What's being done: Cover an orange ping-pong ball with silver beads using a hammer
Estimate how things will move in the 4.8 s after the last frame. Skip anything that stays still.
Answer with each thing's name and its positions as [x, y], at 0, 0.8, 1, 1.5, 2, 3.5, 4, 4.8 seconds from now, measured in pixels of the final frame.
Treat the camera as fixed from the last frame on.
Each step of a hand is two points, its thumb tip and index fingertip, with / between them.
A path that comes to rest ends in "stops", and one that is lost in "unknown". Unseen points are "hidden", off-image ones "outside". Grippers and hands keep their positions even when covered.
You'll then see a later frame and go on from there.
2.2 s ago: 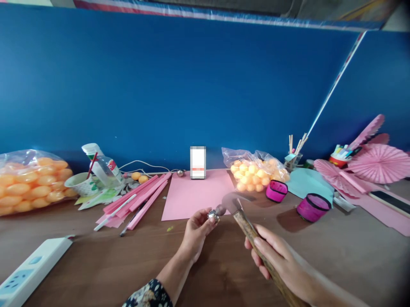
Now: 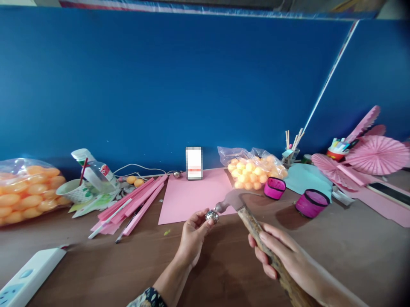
orange ping-pong ball with silver studs: [212, 217] [211, 216] [211, 215] [208, 214] [203, 217] [205, 213] stops
claw hammer with wooden handle: [264, 241] [295, 238] [296, 237] [297, 237] [292, 229] stops
left hand: [212, 220]/[208, 211] [209, 218]/[208, 205] [207, 217]/[208, 205] [203, 214]/[208, 205] [199, 213]/[206, 207] [202, 212]/[204, 206] stops
right hand: [258, 230]/[250, 242] [287, 234]/[280, 218] [287, 232]/[280, 217] [285, 229]/[280, 214] [243, 220]/[236, 210] [221, 206]/[220, 210] [218, 208]/[216, 210] [213, 214]/[213, 216]

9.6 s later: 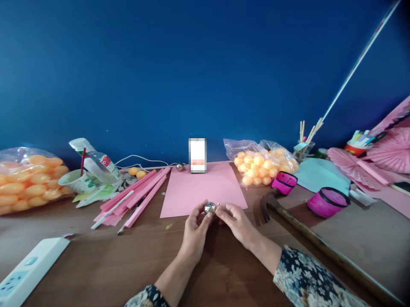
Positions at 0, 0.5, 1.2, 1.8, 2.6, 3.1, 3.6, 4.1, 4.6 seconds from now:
left hand: [210, 213]/[207, 201] [210, 213]/[207, 200] [210, 213]/[206, 200] [211, 213]/[208, 201] [213, 214]/[210, 202] [213, 214]/[210, 202] [214, 214]/[210, 202] [211, 211]/[210, 202] [202, 206]/[209, 202]
right hand: [217, 210]/[218, 216] [217, 210]/[218, 217] [217, 210]/[218, 217] [216, 210]/[216, 217] [218, 210]/[217, 217] [218, 210]/[218, 217] [217, 209]/[219, 212] [219, 210]/[219, 215] [228, 200]/[227, 204]

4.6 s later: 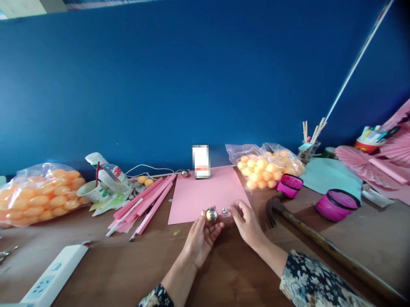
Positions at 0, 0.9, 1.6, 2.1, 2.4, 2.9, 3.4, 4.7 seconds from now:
small silver bead tack: hidden hidden hidden hidden [228, 207] [220, 214] stops
left hand: [206, 212]/[214, 208] [204, 212]/[206, 205] [207, 214]/[206, 205] [205, 213]/[206, 209] [206, 213]/[206, 209] [210, 215]/[210, 210] [213, 217]/[212, 211] [215, 218]/[213, 210]
right hand: [231, 206]/[231, 210] [230, 209]/[224, 209] [229, 209]/[227, 212] [231, 205]/[229, 208] [230, 204]/[230, 210] [222, 215]/[222, 218] [222, 216]/[222, 219] [222, 216]/[221, 221]

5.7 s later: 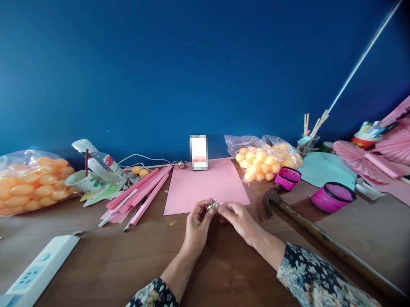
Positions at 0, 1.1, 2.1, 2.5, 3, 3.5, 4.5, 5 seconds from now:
claw hammer with wooden handle: [313, 232] [313, 232] [313, 232] [313, 232] [313, 232] [312, 235] [285, 251] [277, 251]
left hand: [214, 210]/[211, 202] [213, 211]/[212, 203] [212, 209]/[209, 203] [208, 205]/[214, 201] [209, 206]/[213, 200] [202, 202]/[208, 195] [211, 209]/[213, 203] [216, 214]/[212, 201]
right hand: [219, 207]/[218, 213] [217, 207]/[217, 213] [216, 216]/[218, 206] [216, 218]/[217, 203] [217, 218]/[217, 201] [295, 221]/[290, 207] [264, 229]/[268, 242] [256, 233]/[262, 246]

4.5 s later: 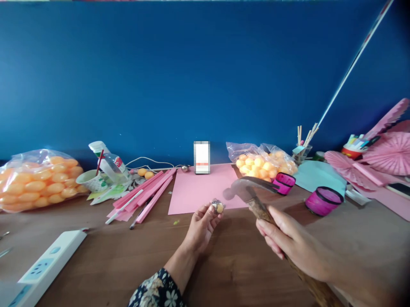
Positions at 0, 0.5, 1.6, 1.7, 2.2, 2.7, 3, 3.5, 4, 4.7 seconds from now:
orange ping-pong ball with silver studs: [218, 206] [217, 208] [214, 204] [214, 204] [215, 203] [212, 205] [214, 204] [216, 203] [214, 203] [210, 202]
claw hammer with wooden handle: [279, 237] [273, 238] [269, 239] [267, 238] [267, 238] [265, 237] [265, 237] [298, 228] [311, 231] [319, 231]
left hand: [214, 207]/[216, 202] [219, 212]/[214, 201] [209, 204]/[213, 199] [209, 204]/[212, 200] [211, 206]/[211, 201] [214, 208]/[211, 200] [217, 211]/[213, 198] [214, 207]/[212, 197] [212, 206]/[213, 198] [208, 204]/[208, 197]
right hand: [261, 222]/[265, 234] [255, 225]/[260, 238] [251, 222]/[249, 231] [250, 222]/[248, 231] [251, 224]/[250, 235] [249, 230]/[249, 236] [249, 229]/[248, 235] [277, 216]/[275, 210] [292, 218]/[290, 212] [285, 211]/[280, 200]

